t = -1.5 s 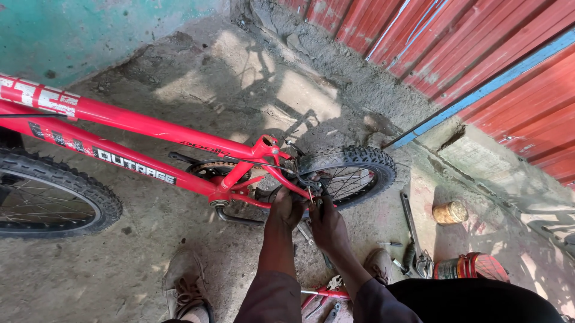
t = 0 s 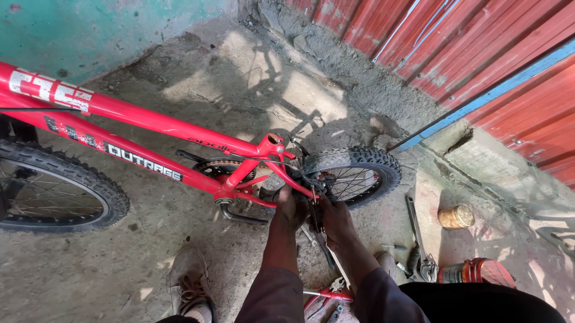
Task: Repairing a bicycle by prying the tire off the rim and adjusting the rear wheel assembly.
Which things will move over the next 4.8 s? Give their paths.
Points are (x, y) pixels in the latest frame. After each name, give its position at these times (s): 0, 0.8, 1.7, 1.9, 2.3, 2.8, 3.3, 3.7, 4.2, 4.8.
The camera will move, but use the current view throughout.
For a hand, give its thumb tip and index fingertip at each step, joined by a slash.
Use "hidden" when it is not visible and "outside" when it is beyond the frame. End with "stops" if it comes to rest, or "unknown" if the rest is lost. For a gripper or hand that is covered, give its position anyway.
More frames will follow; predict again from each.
black folding hex key multi-tool: (315, 215) (318, 208) (314, 217) (316, 222) (320, 221) (315, 219) (315, 208) (316, 207) (321, 205) (315, 205)
right hand: (317, 195)/(310, 211) (309, 208)/(310, 210) (318, 201)/(310, 209) (321, 198)/(312, 206) (322, 200)/(314, 205) (321, 201)/(313, 200) (316, 201)/(313, 201) (311, 204)/(315, 204) (315, 203)/(321, 207) (312, 196)/(316, 205)

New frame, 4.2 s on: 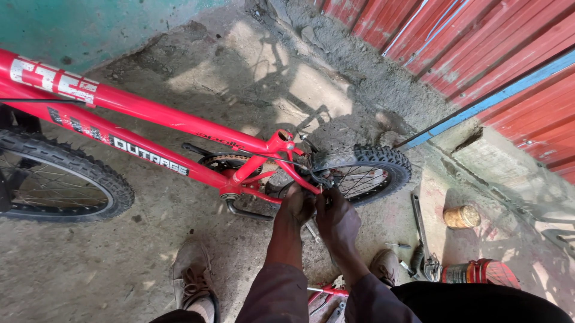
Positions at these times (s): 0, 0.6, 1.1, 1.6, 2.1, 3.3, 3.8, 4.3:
red bicycle: (195, 150) (190, 149) (192, 148) (189, 140) (193, 152) (232, 125) (264, 106) (270, 122)
black folding hex key multi-tool: (324, 200) (319, 200) (319, 211) (316, 205) (404, 156) (437, 177) hidden hidden
left hand: (311, 170)/(311, 178) (311, 167)/(314, 172) (311, 169)/(313, 173) (303, 166)/(310, 172) (290, 170)/(301, 170) (142, 68)/(184, 84) (209, 22)/(246, 48) (260, 80)/(252, 100)
right hand: (319, 198)/(325, 202) (316, 191)/(319, 200) (322, 186)/(312, 198) (312, 204)/(320, 207) (385, 181)/(397, 159) (428, 190)/(413, 177) (378, 241)/(366, 232) (355, 228)/(343, 230)

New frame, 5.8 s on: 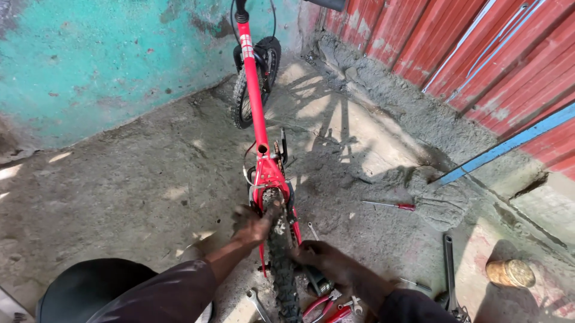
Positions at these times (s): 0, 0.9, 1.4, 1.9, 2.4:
red bicycle: (260, 126) (249, 115) (251, 109) stops
black folding hex key multi-tool: (314, 276) (263, 249) (265, 227) hidden hidden
left hand: (276, 201)/(249, 210) (234, 178)/(236, 185) (243, 174)/(239, 185) (260, 140)/(253, 146) (256, 144)/(247, 154)
right hand: (296, 249)/(291, 259) (255, 223)/(254, 227) (249, 233)/(248, 225) unknown

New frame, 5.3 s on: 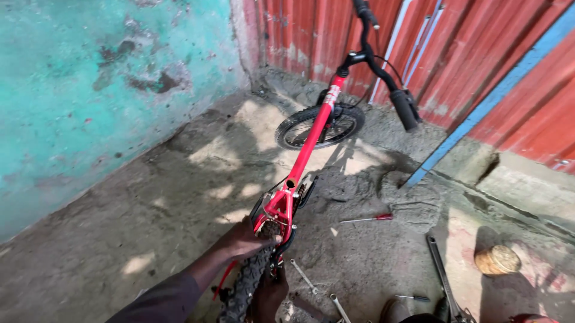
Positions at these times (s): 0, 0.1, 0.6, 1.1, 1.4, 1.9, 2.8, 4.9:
red bicycle: (301, 169) (300, 174) (286, 169) (286, 163) (286, 167) (285, 179) (282, 171) (304, 169)
black folding hex key multi-tool: (273, 267) (270, 273) (262, 276) (291, 271) (308, 268) (351, 222) (301, 226) (398, 150)
left hand: (297, 237)/(266, 226) (271, 251)/(248, 239) (253, 243)/(237, 236) (255, 250)/(234, 241) (248, 239)/(237, 233) (252, 246)/(237, 240) (258, 228)/(236, 231) (282, 300)/(280, 285)
right hand: (267, 307)/(267, 294) (263, 277)/(263, 265) (253, 271)/(256, 263) (265, 270)/(266, 266) (312, 250)/(308, 252) (347, 191)/(350, 198) (286, 204)/(290, 202) (417, 124)/(409, 126)

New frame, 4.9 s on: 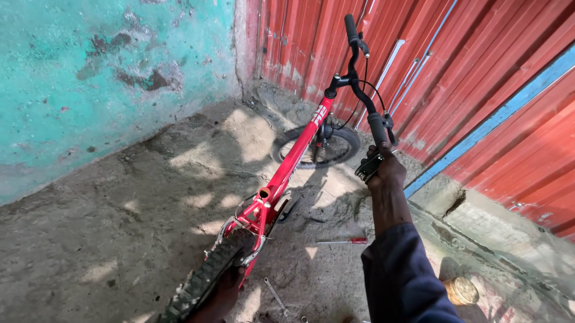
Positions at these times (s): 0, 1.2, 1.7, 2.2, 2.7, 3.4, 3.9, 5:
red bicycle: (282, 175) (277, 190) (285, 194) (282, 187) (280, 194) (276, 190) (267, 191) (270, 190)
black folding hex key multi-tool: (370, 166) (423, 191) (353, 220) (237, 294) (237, 249) (215, 282) (210, 276) (213, 273)
left hand: (248, 303)/(248, 289) (195, 235)/(204, 233) (214, 224)/(217, 240) (207, 226)/(214, 238) (204, 244)/(217, 248) (203, 228)/(205, 237) (194, 228)/(208, 239) (207, 233)/(208, 244)
right hand: (388, 143)/(381, 145) (449, 164)/(442, 166) (369, 234)/(347, 209) (234, 272)/(243, 274) (227, 233)/(239, 235) (221, 261)/(215, 259) (215, 257)/(210, 256) (238, 246)/(210, 255)

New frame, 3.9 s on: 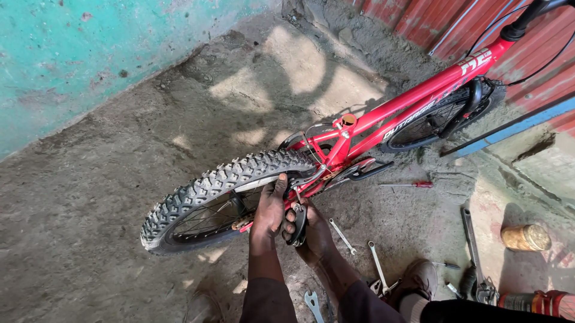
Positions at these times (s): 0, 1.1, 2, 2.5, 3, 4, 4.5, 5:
black folding hex key multi-tool: (298, 225) (301, 222) (299, 228) (305, 206) (308, 216) (317, 208) stops
left hand: (281, 174)/(289, 186) (292, 179)/(290, 191) (287, 179)/(291, 195) (283, 180)/(285, 196) (267, 182)/(278, 175) (286, 177)/(284, 179) (277, 191)/(277, 177) (278, 183)/(281, 178)
right hand: (303, 206)/(295, 205) (324, 195)/(298, 204) (294, 205)/(298, 211) (292, 206)/(296, 206) (305, 206)/(300, 201) (306, 216)/(305, 196) stops

